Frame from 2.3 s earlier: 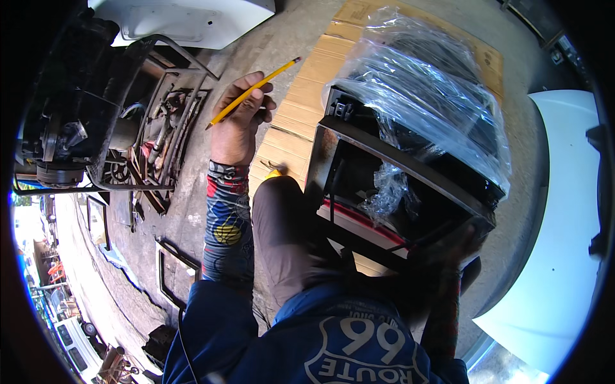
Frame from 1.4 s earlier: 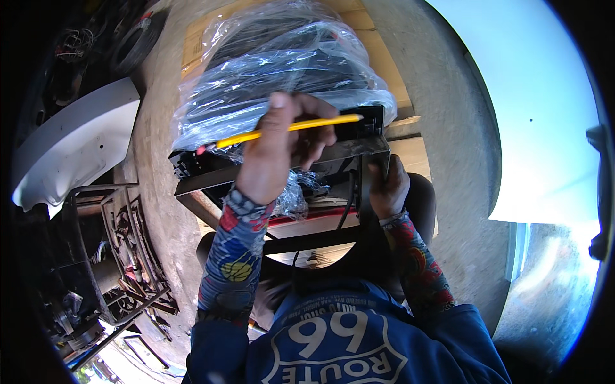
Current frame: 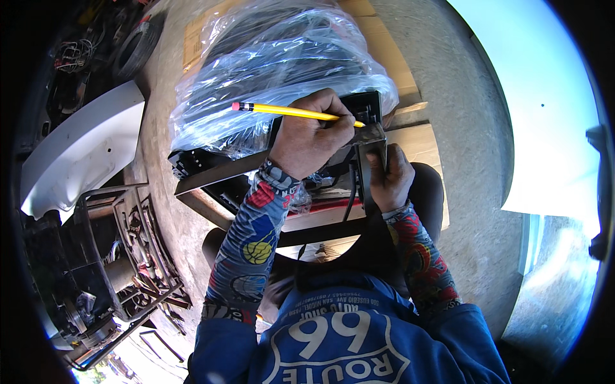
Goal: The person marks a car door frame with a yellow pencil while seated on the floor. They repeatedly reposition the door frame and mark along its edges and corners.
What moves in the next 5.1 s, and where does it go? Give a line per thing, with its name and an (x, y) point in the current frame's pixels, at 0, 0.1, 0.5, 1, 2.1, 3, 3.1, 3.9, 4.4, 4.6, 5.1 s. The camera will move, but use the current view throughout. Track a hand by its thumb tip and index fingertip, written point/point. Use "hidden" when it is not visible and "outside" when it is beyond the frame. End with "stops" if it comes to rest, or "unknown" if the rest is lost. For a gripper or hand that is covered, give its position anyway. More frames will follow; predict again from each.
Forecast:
yellow pencil: (298, 112) (299, 112) (297, 112) (298, 114) (340, 88) (297, 111) (298, 111) (294, 116) (289, 113) (287, 108) (293, 109)
rusty square metal frame: (290, 192) (291, 191) (291, 186) (290, 193) (299, 176) (291, 191) stops
left hand: (351, 121)/(343, 124) (351, 120)/(343, 123) (349, 119)/(343, 122) (348, 120)/(345, 124) (371, 114)/(362, 107) (349, 120)/(343, 124) (349, 120)/(343, 123) (349, 123)/(342, 127) (342, 112)/(336, 119) (339, 112)/(334, 118) (347, 118)/(340, 124)
right hand: (373, 152)/(382, 153) (373, 155)/(381, 150) (371, 156)/(380, 156) (372, 157)/(379, 148) (386, 145)/(391, 134) (373, 156)/(379, 149) stops

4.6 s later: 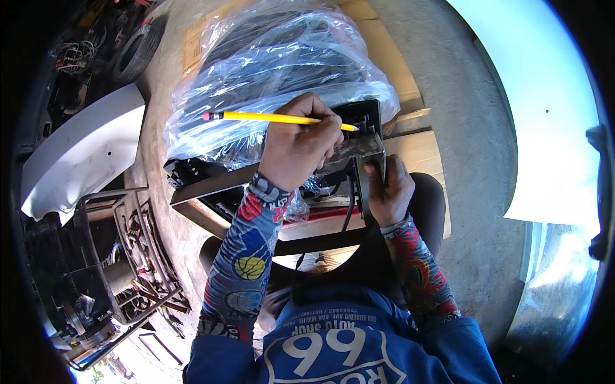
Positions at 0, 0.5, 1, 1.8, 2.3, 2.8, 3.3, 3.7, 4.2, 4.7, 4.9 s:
yellow pencil: (282, 118) (288, 119) (287, 128) (288, 125) (289, 120) (289, 120) (290, 122) (239, 129) (132, 212) (146, 196) (145, 191)
rusty square metal frame: (288, 199) (287, 198) (287, 199) (288, 198) (289, 197) (289, 197) (288, 198) (286, 199) (295, 200) (308, 177) (310, 173)
left hand: (336, 122)/(331, 129) (345, 128)/(337, 134) (346, 132)/(337, 139) (347, 133)/(337, 140) (345, 127)/(338, 135) (345, 126)/(338, 133) (347, 128)/(338, 136) (278, 111)/(285, 108) (146, 189)/(150, 190) (164, 185)/(168, 183) (162, 182)/(168, 180)
right hand: (371, 167)/(379, 164) (371, 166)/(379, 164) (371, 166)/(379, 163) (371, 166)/(379, 164) (371, 166)/(379, 164) (370, 166)/(380, 166) (371, 166)/(379, 166) (371, 164)/(378, 158) (384, 159)/(387, 152) (398, 148)/(407, 132) (401, 146)/(413, 130)

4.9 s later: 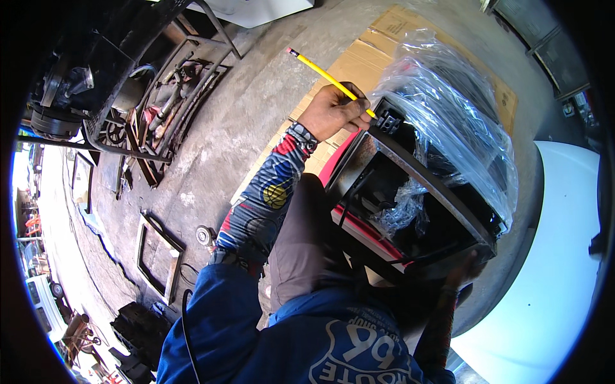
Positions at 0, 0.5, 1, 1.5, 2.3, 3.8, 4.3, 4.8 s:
yellow pencil: (332, 80) (334, 79) (356, 79) (361, 80) (366, 77) stops
left hand: (365, 102)/(363, 104) (367, 98)/(366, 103) (378, 114)/(376, 112) (381, 115)/(377, 112) stops

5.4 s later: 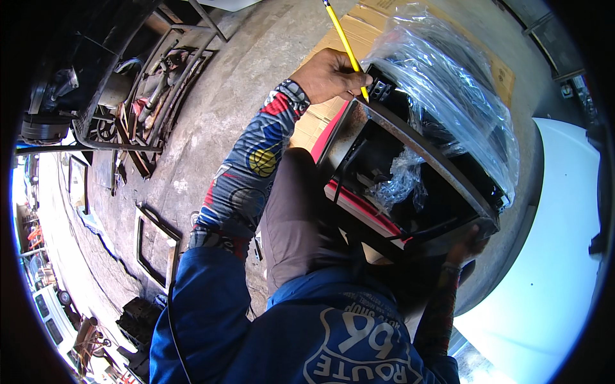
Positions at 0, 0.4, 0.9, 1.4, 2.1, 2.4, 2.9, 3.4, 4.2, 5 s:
yellow pencil: (347, 47) (347, 48) (349, 46) (346, 48) (347, 48) (313, 54) (330, 135) (344, 127) (295, 157) (334, 189)
rusty square metal frame: (400, 181) (400, 182) (400, 181) (400, 182) (399, 182) (401, 182) (406, 180) (406, 180) (399, 174) (416, 176)
plastic-wrapped red and black car seat: (425, 131) (425, 131) (425, 131) (425, 131) (425, 131) (425, 131) (425, 131) (426, 136) (418, 142) (421, 154)
left hand: (369, 81)/(365, 81) (367, 81)/(364, 80) (369, 81)/(364, 80) (367, 79)/(363, 79) (365, 76)/(361, 78) (321, 88)/(331, 87) (331, 145)/(319, 144) (330, 141)/(323, 137) (300, 164)/(300, 174) (341, 196)/(344, 201)
right hand: (477, 225)/(483, 222) (476, 225)/(482, 222) (476, 225)/(483, 222) (476, 224)/(484, 222) (476, 225)/(482, 221) (476, 225)/(483, 221) (474, 223)/(480, 217) (482, 221)/(486, 215) (486, 207)/(499, 206) (513, 216)/(518, 215)

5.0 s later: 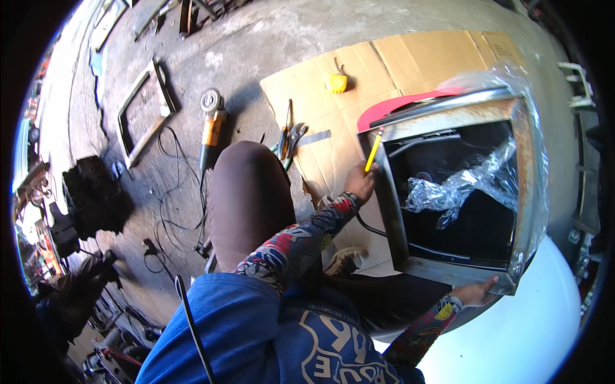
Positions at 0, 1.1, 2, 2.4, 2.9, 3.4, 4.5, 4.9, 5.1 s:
yellow pencil: (373, 153) (409, 161) (392, 163) (384, 163) (350, 157) (338, 136) (349, 117) (379, 118) (385, 123)
rusty square metal frame: (452, 192) (478, 200) (457, 195) (453, 195) (457, 188) (442, 184) (451, 171) (463, 206) (462, 214)
plastic-wrapped red and black car seat: (459, 178) (476, 181) (464, 177) (470, 172) (484, 170) (469, 172) (455, 167) (459, 189) (457, 193)
left hand: (377, 163)/(372, 170) (402, 175)/(399, 180) (389, 169)/(372, 172) (388, 165)/(373, 167) (377, 155)/(368, 153) (368, 142)/(359, 144) (378, 130)/(367, 142) (401, 141)/(387, 151) (403, 144)/(389, 157)
right hand: (501, 277)/(500, 280) (517, 286)/(511, 273) (500, 280)/(491, 276) (495, 282)/(488, 274) (489, 278)/(477, 273) (423, 282)/(424, 277) (392, 229)/(377, 217) (401, 250)/(381, 242) (403, 256)/(384, 249)

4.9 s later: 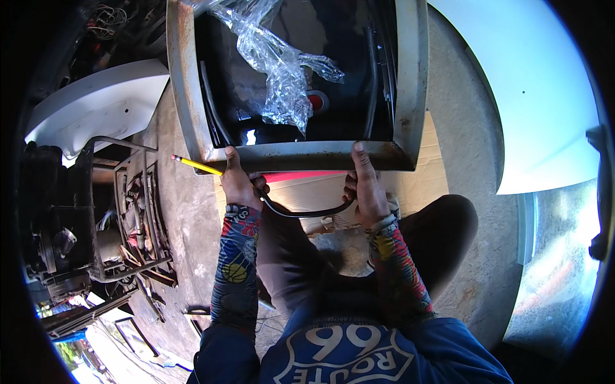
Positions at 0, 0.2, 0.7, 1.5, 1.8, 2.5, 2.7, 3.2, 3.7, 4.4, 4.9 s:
yellow pencil: (205, 168) (202, 166) (200, 180) (194, 193) (217, 276) (291, 350) (287, 352) (292, 363) (184, 354) (154, 251) (179, 239)
rusty square metal frame: (298, 65) (300, 67) (301, 77) (301, 81) (360, 112) (493, 204) (495, 210) (476, 189) (463, 157) (450, 153) (397, 163)
plastic-wrapped red and black car seat: (298, 69) (300, 73) (301, 80) (302, 83) (363, 122) (475, 234) (474, 241) (457, 225) (445, 204) (439, 198) (387, 207)
left hand: (228, 146)/(247, 157) (225, 146)/(246, 157) (217, 153)/(242, 164) (217, 167)/(249, 175) (245, 245)/(282, 248) (319, 333)/(345, 309) (322, 335)/(344, 309) (300, 367)/(341, 315) (215, 354)/(223, 315) (194, 278)/(192, 272) (223, 282)/(209, 265)
right hand: (358, 145)/(353, 170) (362, 144)/(358, 168) (377, 143)/(364, 180) (399, 153)/(380, 176) (478, 206)/(459, 249) (527, 257)/(490, 277) (530, 255)/(487, 268) (509, 239)/(488, 232) (517, 226)/(488, 209) (515, 254)/(474, 243) (529, 123)/(512, 112)

